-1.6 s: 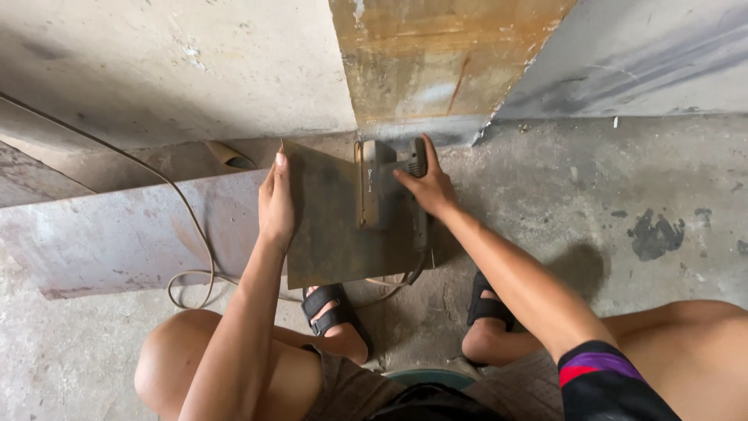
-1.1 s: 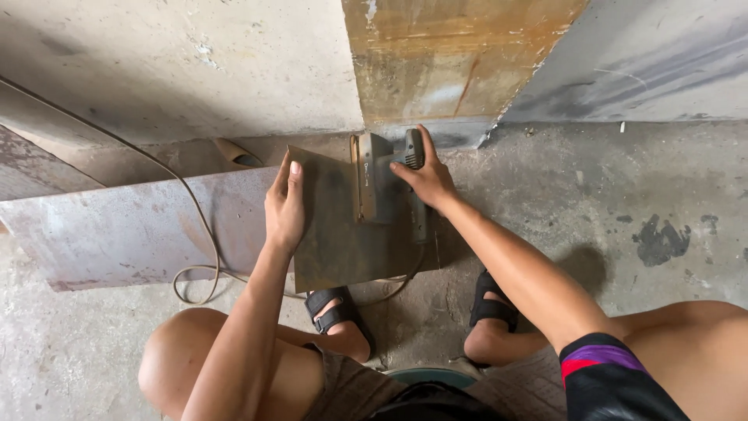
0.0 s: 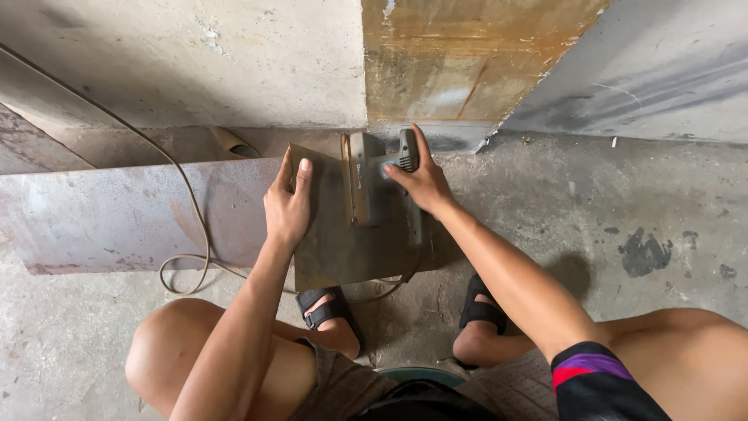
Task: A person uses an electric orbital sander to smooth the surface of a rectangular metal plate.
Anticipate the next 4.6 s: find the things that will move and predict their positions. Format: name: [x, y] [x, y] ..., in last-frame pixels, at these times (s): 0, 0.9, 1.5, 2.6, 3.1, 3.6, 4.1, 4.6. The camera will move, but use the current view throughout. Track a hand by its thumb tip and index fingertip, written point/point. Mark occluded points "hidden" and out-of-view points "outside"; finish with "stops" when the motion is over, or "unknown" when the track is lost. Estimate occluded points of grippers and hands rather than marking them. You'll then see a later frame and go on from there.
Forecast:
grey electric orbital sander: [379, 180] [377, 195] [374, 194] [375, 206] [376, 219] [382, 215] [378, 207] [372, 193]
left hand: [308, 161]/[293, 148] [304, 160]/[287, 147] [302, 161]/[285, 149] [295, 163]/[284, 149] [291, 165]/[279, 151] stops
right hand: [380, 167]/[412, 125] [377, 188]/[403, 141] [372, 186]/[401, 135] [370, 193]/[395, 145] [377, 214]/[402, 171] [386, 194]/[410, 169] [377, 188]/[396, 155] [372, 174]/[390, 140]

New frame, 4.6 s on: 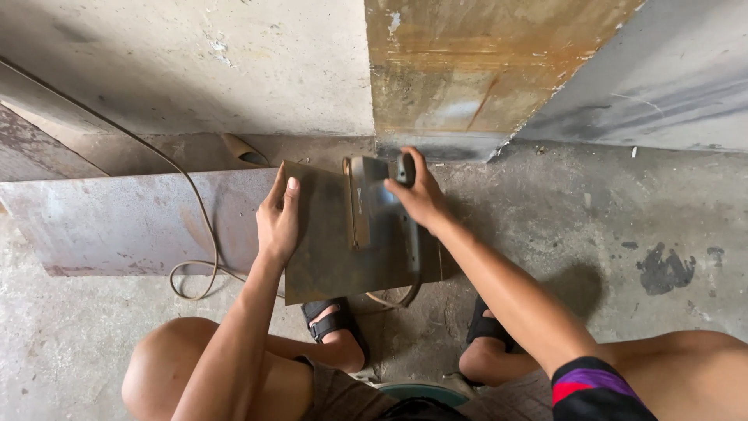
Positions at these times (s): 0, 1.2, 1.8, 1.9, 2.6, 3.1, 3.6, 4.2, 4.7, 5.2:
grey electric orbital sander: [379, 202] [391, 223] [393, 228] [390, 232] [371, 189] [383, 215] [386, 233] [390, 224] [389, 217] [391, 211]
left hand: [294, 179]/[284, 163] [298, 181]/[286, 161] [299, 181]/[287, 161] [299, 180]/[285, 160] [297, 183]/[283, 165] [303, 185]/[288, 164] stops
right hand: [379, 184]/[398, 149] [391, 209]/[412, 176] [398, 213]/[415, 181] [394, 217]/[408, 180] [370, 164]/[387, 131] [385, 196]/[402, 162] [390, 214]/[406, 179] [396, 203]/[412, 173] [392, 196]/[407, 165] [393, 190]/[405, 160]

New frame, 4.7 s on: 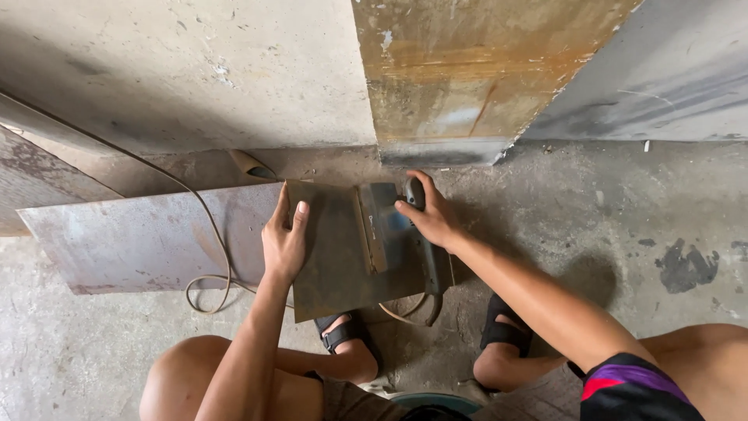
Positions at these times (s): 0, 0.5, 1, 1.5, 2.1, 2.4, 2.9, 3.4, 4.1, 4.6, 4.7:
grey electric orbital sander: [390, 227] [391, 220] [385, 199] [384, 201] [392, 202] [398, 253] [393, 227] [393, 203] [392, 205] [397, 229] [392, 205]
left hand: [303, 201]/[284, 182] [305, 204]/[284, 186] [303, 203]/[284, 187] [303, 203]/[284, 185] [300, 202]/[284, 186] [298, 202]/[283, 185] [296, 203]/[282, 187] [295, 198]/[287, 181] [284, 197]/[287, 185] stops
right hand: [392, 206]/[406, 173] [393, 199]/[405, 169] [385, 172]/[397, 140] [384, 173]/[398, 143] [393, 174]/[409, 149] [402, 234]/[417, 205] [392, 206]/[409, 178] [396, 176]/[414, 154] [395, 179]/[412, 156] [400, 204]/[418, 181] [398, 179]/[415, 158]

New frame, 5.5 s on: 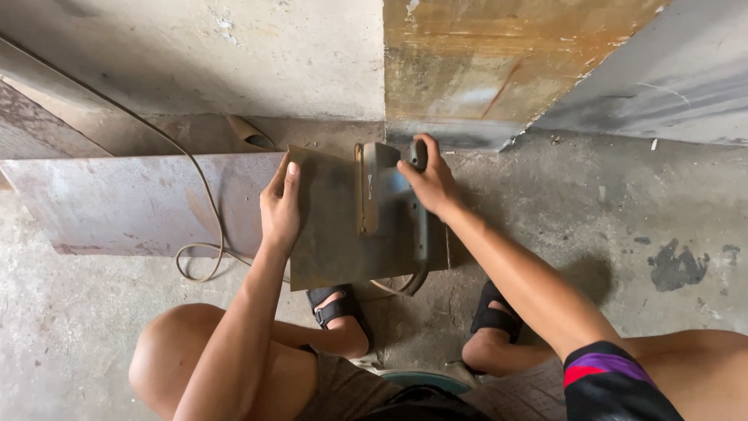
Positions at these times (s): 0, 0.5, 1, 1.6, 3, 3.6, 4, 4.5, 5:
grey electric orbital sander: [389, 189] [383, 184] [382, 210] [371, 211] [354, 235] [352, 236] [349, 213] [348, 209] [351, 202]
dark rectangular metal plate: [359, 218] [358, 219] [350, 222] [343, 228] [345, 224] [343, 226] [346, 229] stops
left hand: [293, 163]/[288, 152] [292, 166]/[287, 153] [292, 164]/[289, 151] [254, 165]/[310, 149] [244, 169]/[302, 152] [246, 169]/[302, 154] [249, 168]/[304, 156] [262, 165]/[306, 157] [264, 158]/[305, 153]
right hand: [395, 166]/[414, 139] [398, 149]/[418, 134] [391, 182]/[411, 157] [383, 174]/[406, 149] [358, 204]/[384, 176] [359, 202]/[382, 173] [356, 175]/[378, 149] [353, 170]/[374, 144] [357, 165]/[379, 137]

